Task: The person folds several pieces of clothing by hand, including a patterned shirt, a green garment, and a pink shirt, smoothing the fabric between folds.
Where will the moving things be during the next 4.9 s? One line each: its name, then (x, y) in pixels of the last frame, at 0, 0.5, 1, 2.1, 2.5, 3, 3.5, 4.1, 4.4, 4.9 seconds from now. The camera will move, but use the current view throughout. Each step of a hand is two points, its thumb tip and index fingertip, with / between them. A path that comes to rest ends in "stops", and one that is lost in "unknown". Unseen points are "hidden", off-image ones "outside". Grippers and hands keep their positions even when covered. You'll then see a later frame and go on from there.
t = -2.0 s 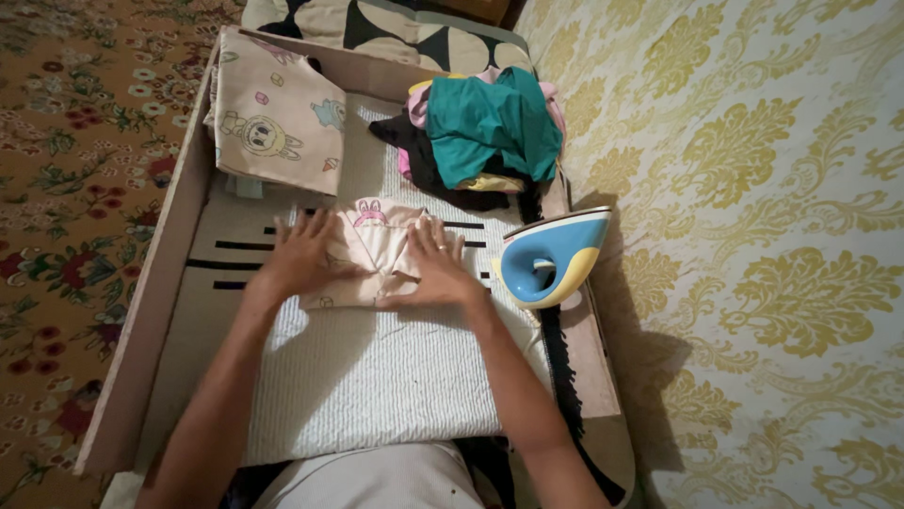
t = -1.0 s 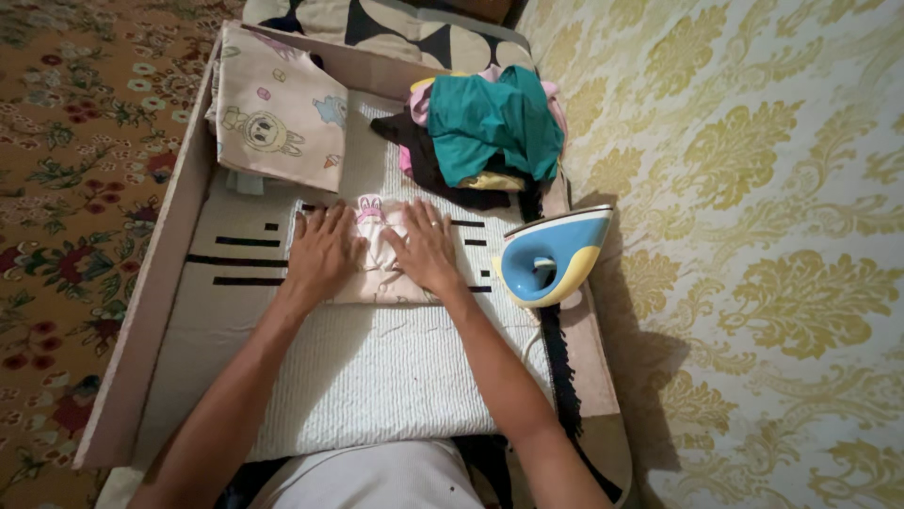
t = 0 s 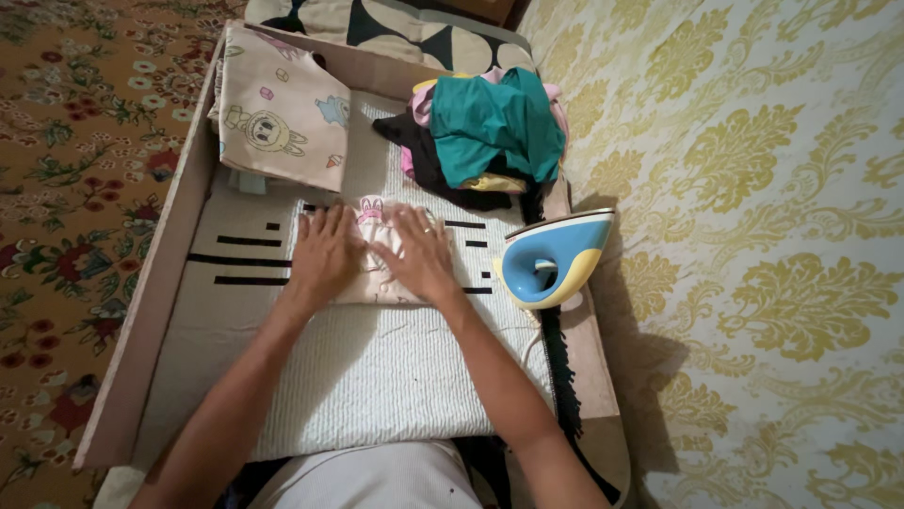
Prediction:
left hand: (362, 238)/(347, 206) (363, 245)/(342, 208) (363, 240)/(341, 207) (363, 243)/(354, 210) (362, 246)/(357, 211) (360, 241)/(352, 207) (357, 238)/(331, 203) (370, 202)/(354, 189) (376, 199)/(363, 198) (375, 229)/(365, 222)
right hand: (374, 244)/(394, 207) (358, 290)/(389, 221) (358, 280)/(381, 214) (366, 258)/(378, 213) (354, 252)/(364, 202) (358, 259)/(382, 210) (370, 254)/(398, 208) (396, 208)/(416, 182) (411, 212)/(421, 207) (406, 235)/(407, 214)

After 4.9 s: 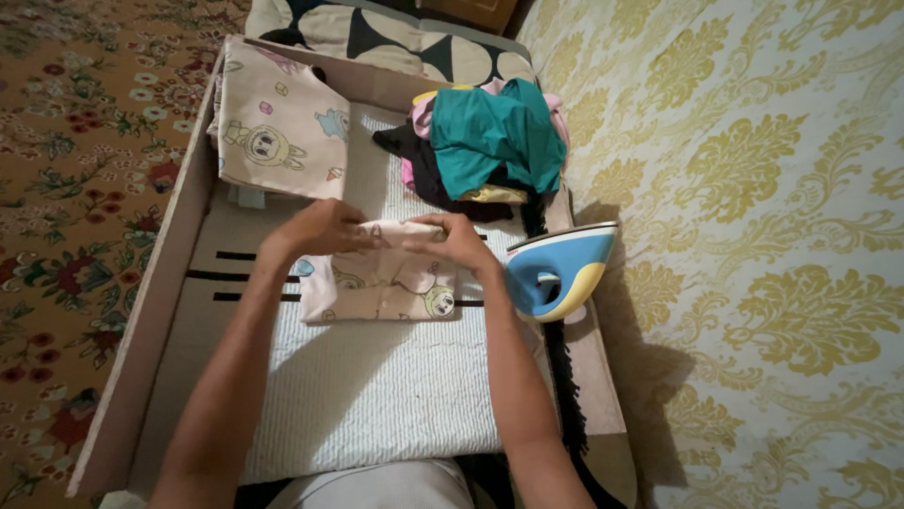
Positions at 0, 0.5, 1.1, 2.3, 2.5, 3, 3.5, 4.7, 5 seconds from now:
left hand: (376, 242)/(365, 234) (378, 244)/(364, 246) (370, 235)/(372, 231) (352, 211)/(345, 202) (354, 205)/(344, 197) (343, 216)/(340, 203) (355, 234)/(341, 211) (370, 268)/(365, 226) (371, 266)/(366, 227)
right hand: (407, 248)/(408, 226) (415, 258)/(420, 242) (418, 242)/(415, 226) (419, 220)/(421, 211) (419, 213)/(426, 206) (426, 228)/(432, 202) (384, 251)/(418, 208) (359, 288)/(378, 235) (369, 280)/(377, 231)

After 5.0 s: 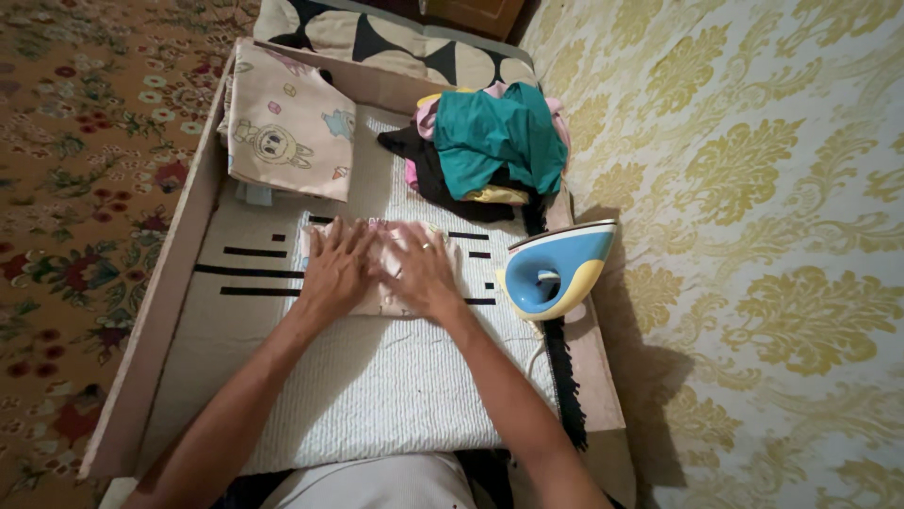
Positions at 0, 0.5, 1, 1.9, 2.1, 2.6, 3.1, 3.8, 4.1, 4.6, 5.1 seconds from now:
pale pink cartoon-print collared shirt: (379, 269) (379, 269) (379, 269) (379, 269) (379, 269) (377, 267) (385, 257) (274, 88) (271, 99) stops
teal green garment: (500, 140) (500, 140) (500, 140) (500, 140) (500, 140) (500, 140) (500, 140) (500, 140) (500, 140) (503, 136) (447, 164)
left hand: (375, 263)/(371, 225) (395, 278)/(382, 230) (376, 261)/(376, 228) (374, 257)/(356, 222) (373, 251)/(358, 218) (345, 255)/(308, 234) (348, 249)/(349, 231) (302, 147)/(239, 126) (446, 181)/(446, 141) (503, 164)/(505, 117) (458, 164)/(455, 97)
right hand: (373, 275)/(381, 228) (381, 262)/(394, 221) (395, 253)/(395, 225) (380, 266)/(390, 234) (381, 258)/(393, 230) (404, 268)/(459, 222) (429, 265)/(436, 242) (429, 243)/(440, 220) (423, 246)/(431, 226) (427, 252)/(432, 232) (459, 220)/(471, 196)

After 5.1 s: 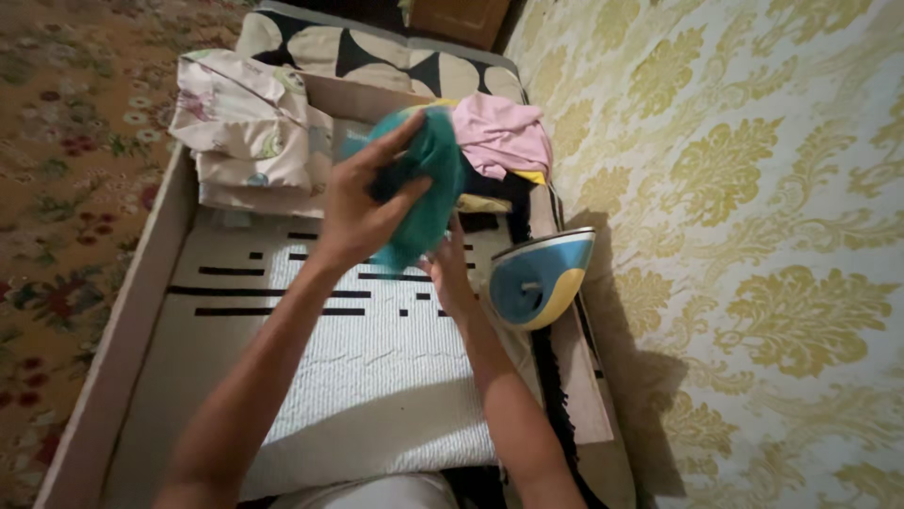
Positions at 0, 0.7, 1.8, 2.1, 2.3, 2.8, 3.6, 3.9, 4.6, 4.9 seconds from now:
teal green garment: (414, 184) (353, 276) (348, 204) (347, 225) (354, 234) (362, 258) (407, 254) (382, 215) (370, 182) (323, 173)
left hand: (421, 183)/(413, 118) (344, 193)/(338, 163) (372, 213)/(360, 207) (349, 184)/(355, 194) (361, 201)/(348, 168) (381, 220)/(366, 181) (301, 295)/(300, 282) (260, 206)/(253, 210) (141, 136)/(155, 131) (50, 119)/(53, 114)
right hand: (436, 237)/(449, 211) (374, 333)/(367, 294) (394, 243)/(401, 156) (411, 194)/(417, 156) (439, 172)/(426, 159) (397, 212)/(401, 200) (552, 163)/(553, 147) (550, 166)/(556, 147) (597, 178)/(610, 161) (599, 181)/(611, 166)

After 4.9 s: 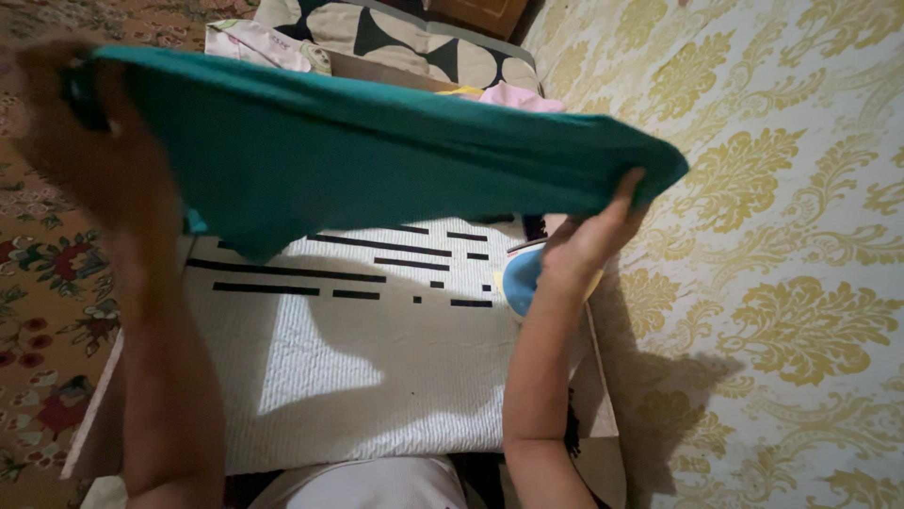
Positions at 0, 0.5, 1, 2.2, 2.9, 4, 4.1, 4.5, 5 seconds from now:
teal green garment: (360, 148) (333, 203) (307, 172) (330, 155) (318, 189) (395, 307) (374, 304) (346, 293) (342, 287)
left hand: (97, 72)/(100, 68) (119, 96)/(123, 102) (58, 109)/(77, 116) (102, 108)/(121, 97) (85, 131)/(91, 103) (305, 404)/(311, 368) (345, 416)/(352, 340) (370, 436)/(373, 384) (389, 380)/(381, 341)
right hand: (638, 176)/(647, 162) (576, 154)/(590, 143) (562, 156)/(574, 149) (582, 161)/(606, 154) (575, 164)/(595, 154) (565, 285)/(547, 257) (494, 271)/(487, 237) (393, 260)/(401, 216) (436, 280)/(430, 256)

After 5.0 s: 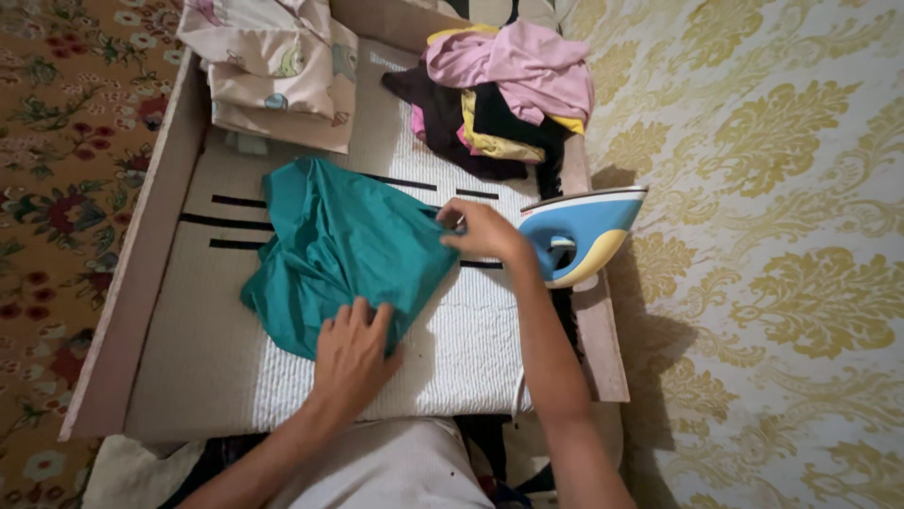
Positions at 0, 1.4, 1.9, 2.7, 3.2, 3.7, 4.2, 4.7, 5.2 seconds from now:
teal green garment: (346, 252) (417, 233) (386, 211) (376, 221) (364, 222) (364, 222) (364, 222) (355, 223) (352, 220)
left hand: (396, 348)/(388, 309) (357, 161)/(356, 129) (325, 263)/(340, 252) (329, 200)/(325, 159) (369, 230)/(372, 191) (314, 209)/(304, 166) (334, 229)/(330, 193) (301, 217)/(265, 197) (292, 213)/(271, 208)
right hand: (445, 245)/(440, 219) (553, 159)/(560, 150) (476, 283)/(466, 267) (458, 187)/(473, 161) (383, 227)/(402, 182) (376, 211)/(409, 165) (379, 224)/(400, 178) (372, 210)/(409, 164) (347, 234)/(366, 179)

